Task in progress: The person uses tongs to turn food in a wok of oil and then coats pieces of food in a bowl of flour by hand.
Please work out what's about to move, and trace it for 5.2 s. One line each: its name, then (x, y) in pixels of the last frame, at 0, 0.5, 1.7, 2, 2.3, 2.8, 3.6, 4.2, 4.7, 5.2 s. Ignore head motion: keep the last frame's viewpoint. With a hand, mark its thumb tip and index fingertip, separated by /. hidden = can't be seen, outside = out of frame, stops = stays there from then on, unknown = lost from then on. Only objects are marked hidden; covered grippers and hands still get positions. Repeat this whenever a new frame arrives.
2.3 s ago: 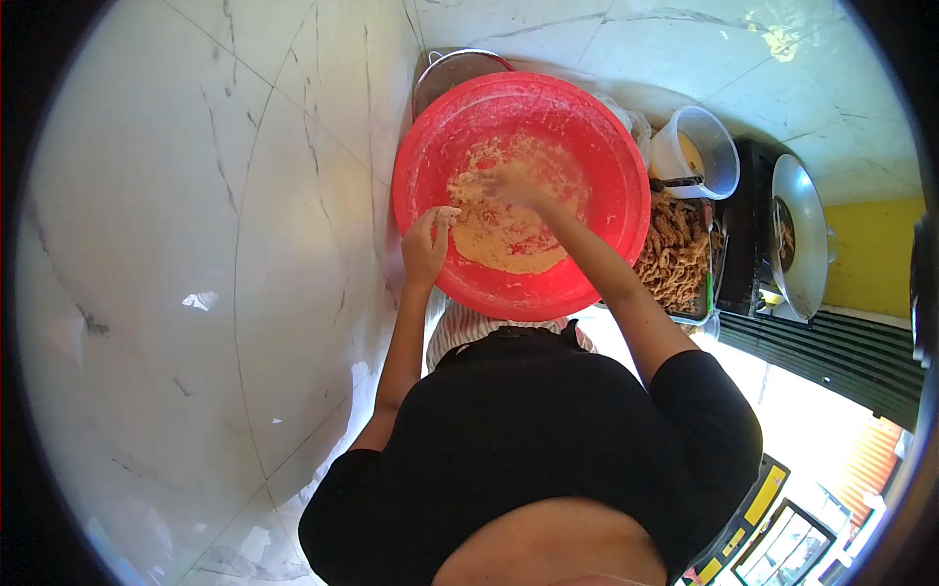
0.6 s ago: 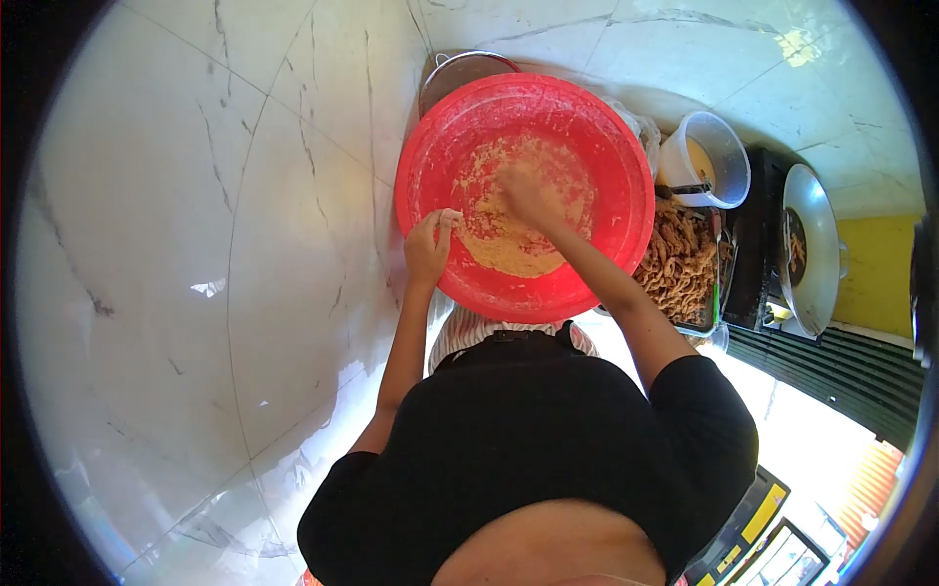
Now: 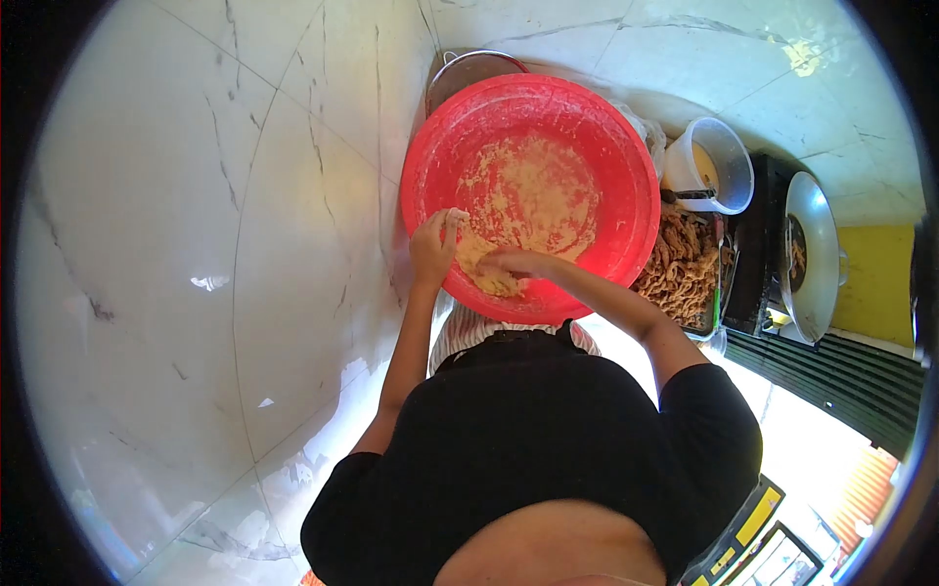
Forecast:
clump of flour-coated food strips: (486, 267) (496, 216) (482, 183) (471, 199) (487, 250) (509, 278) (485, 245) (526, 238) (500, 212) (515, 230)
right hand: (479, 267)/(478, 271) (508, 195)/(507, 176) (479, 180)/(477, 161) (452, 201)/(463, 178) (491, 266)/(472, 240) (503, 254)/(501, 265) (491, 270)/(475, 251) (533, 242)/(512, 209) (600, 205)/(595, 196) (619, 216)/(623, 214)

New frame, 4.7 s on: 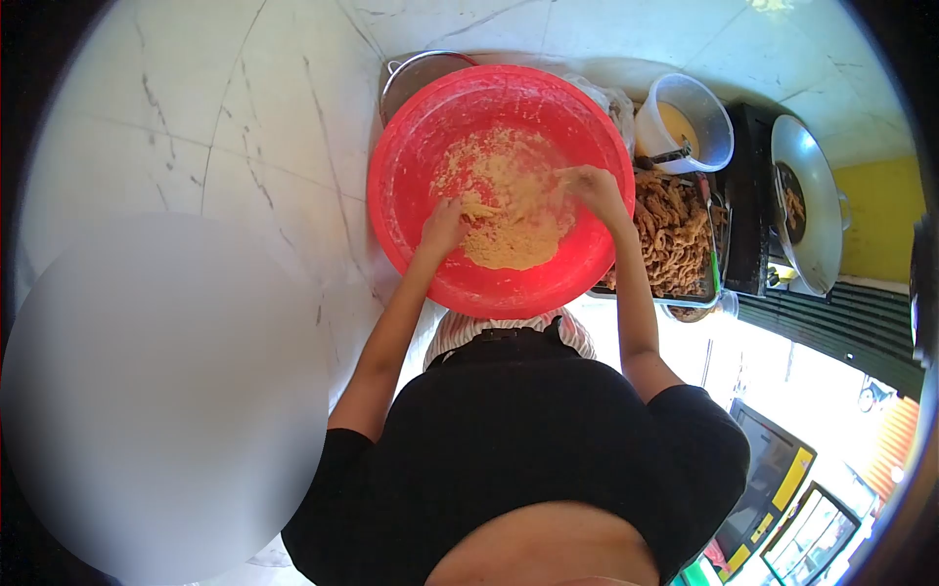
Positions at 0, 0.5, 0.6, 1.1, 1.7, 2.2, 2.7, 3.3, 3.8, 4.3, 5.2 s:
clump of flour-coated food strips: (472, 208) (494, 223) (498, 225) (562, 226) (565, 209) (558, 215) (562, 220) (556, 227) (542, 233) (529, 237) (531, 210)
left hand: (466, 219)/(460, 204) (481, 229)/(479, 216) (491, 232)/(487, 221) (572, 245)/(554, 239) (559, 217)/(553, 202) (552, 232)/(546, 221) (563, 232)/(557, 228) (551, 246)/(548, 232) (539, 252)/(531, 240) (524, 272)/(516, 254) (528, 245)/(527, 233)
right hand: (570, 184)/(564, 176) (587, 192)/(593, 189) (590, 191)/(594, 189) (598, 190)/(595, 187) (603, 188)/(596, 185) (602, 187)/(594, 185) (600, 188)/(594, 187) (595, 189)/(592, 189) (572, 190)/(574, 189) (537, 208)/(529, 203) (554, 182)/(557, 166)

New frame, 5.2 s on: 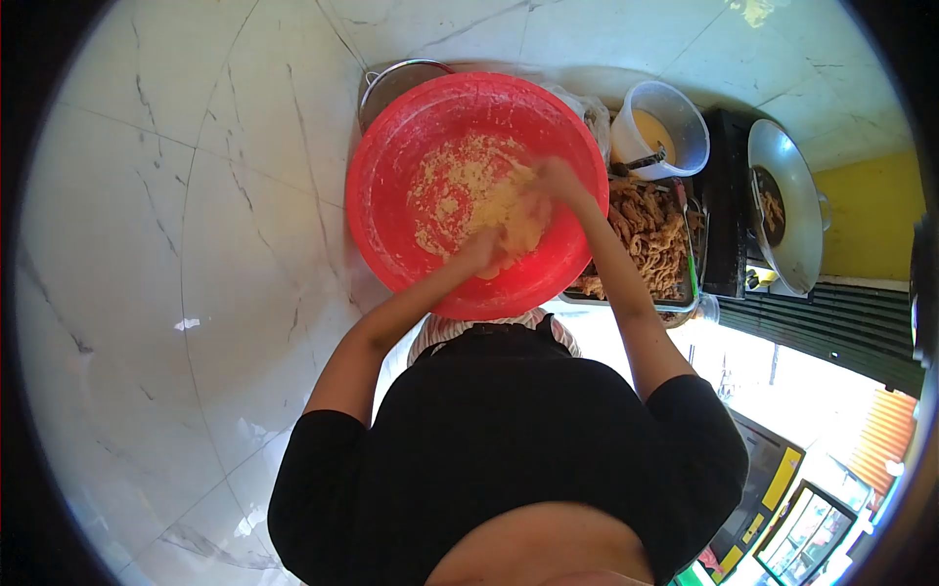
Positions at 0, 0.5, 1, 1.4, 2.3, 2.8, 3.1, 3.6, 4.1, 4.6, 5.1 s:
clump of flour-coated food strips: (506, 217) (502, 235) (491, 220) (488, 210) (464, 174) (457, 203) (477, 183) (480, 174) (478, 196) (474, 166) (447, 242)
left hand: (503, 252)/(502, 240) (496, 260)/(491, 249) (482, 240)/(480, 224) (480, 235)/(482, 220) (465, 190)/(456, 183) (433, 213)/(429, 210) (469, 200)/(469, 202) (479, 184)/(474, 184) (400, 216)/(393, 204) stops
right hand: (528, 189)/(532, 173) (552, 207)/(560, 190) (552, 213)/(561, 197) (553, 208)/(561, 193) (552, 203)/(555, 187) (525, 185)/(536, 173) (492, 196)/(495, 188) (506, 181)/(508, 177) (480, 197)/(493, 185) (484, 165)/(484, 155) (446, 235)/(449, 229)

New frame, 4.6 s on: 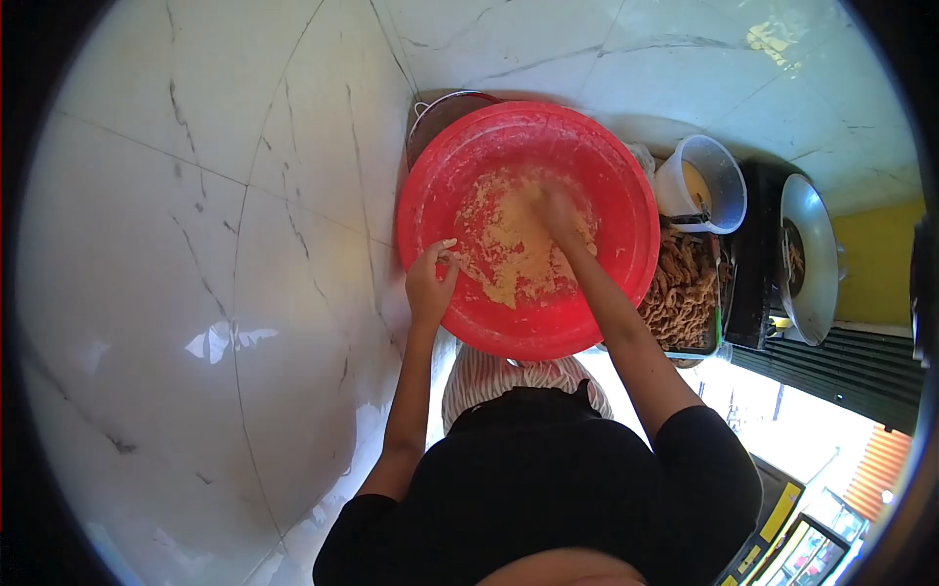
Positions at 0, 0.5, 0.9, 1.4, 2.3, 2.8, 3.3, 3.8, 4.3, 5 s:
clump of flour-coated food strips: (525, 198) (494, 276) (518, 265) (479, 291) (491, 296) (486, 301) (500, 192) (482, 286) (531, 259) (471, 218)
right hand: (535, 198)/(537, 187) (494, 269)/(497, 262) (525, 251)/(520, 250) (486, 297)/(470, 290) (492, 290)/(487, 294) (485, 290)/(480, 295) (501, 202)/(494, 192) (487, 282)/(482, 280) (533, 258)/(527, 249) (477, 223)/(467, 215)

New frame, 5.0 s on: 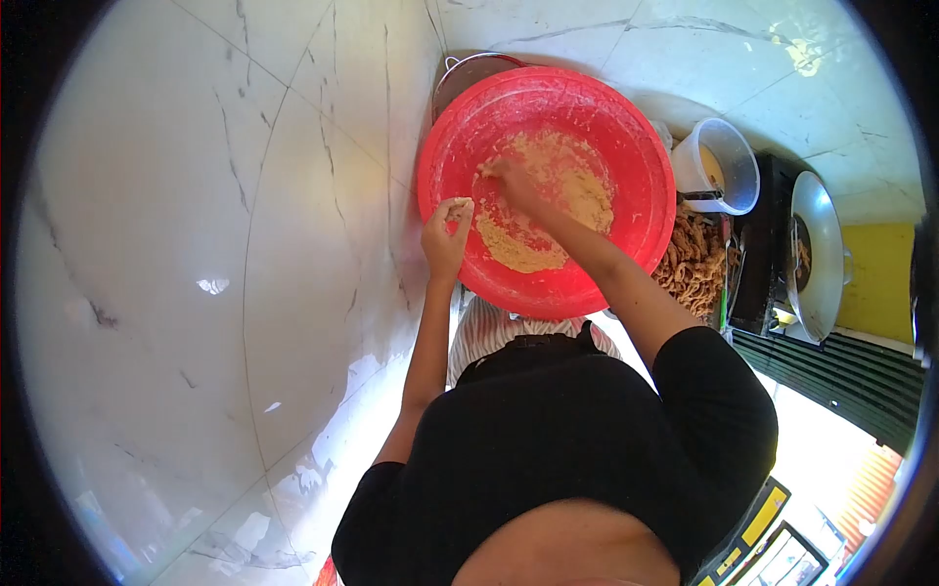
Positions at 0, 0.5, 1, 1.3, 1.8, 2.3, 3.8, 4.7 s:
clump of flour-coated food strips: (490, 176) (516, 266) (510, 233) (499, 204) (486, 231) (515, 158) (492, 184) (513, 254)
right hand: (495, 182)/(486, 172) (521, 278)/(521, 263) (515, 215)/(500, 220) (502, 196)/(496, 185) (488, 240)/(480, 227) (515, 162)/(509, 157) (496, 190)/(487, 174) (519, 242)/(512, 244)

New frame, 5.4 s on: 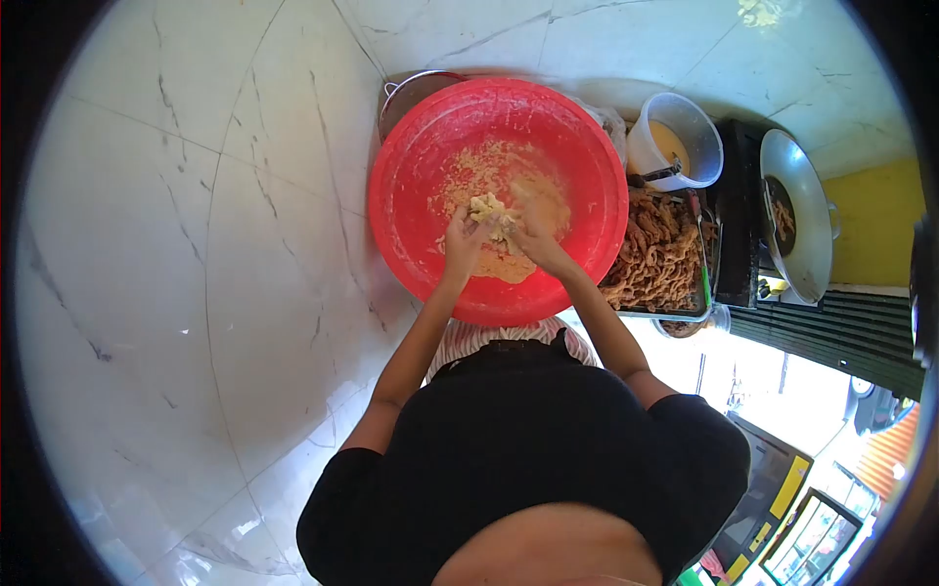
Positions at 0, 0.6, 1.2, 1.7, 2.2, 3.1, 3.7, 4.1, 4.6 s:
clump of flour-coated food strips: (491, 215) (513, 201) (515, 197) (483, 191) (464, 187) (514, 205) (495, 195) (501, 202) (510, 212)
left hand: (492, 214)/(485, 198) (501, 182)/(506, 175) (503, 183)/(496, 168) (478, 174)/(472, 162) (460, 174)/(462, 167) (511, 191)/(513, 185) (485, 183)/(489, 176) (490, 184)/(497, 186) (493, 192)/(505, 189)
right hand: (503, 227)/(510, 195) (527, 240)/(518, 215) (535, 225)/(524, 207) (503, 213)/(492, 201) (473, 213)/(470, 191) (524, 233)/(516, 207) (518, 222)/(509, 197) (513, 229)/(500, 217) (524, 235)/(509, 226)

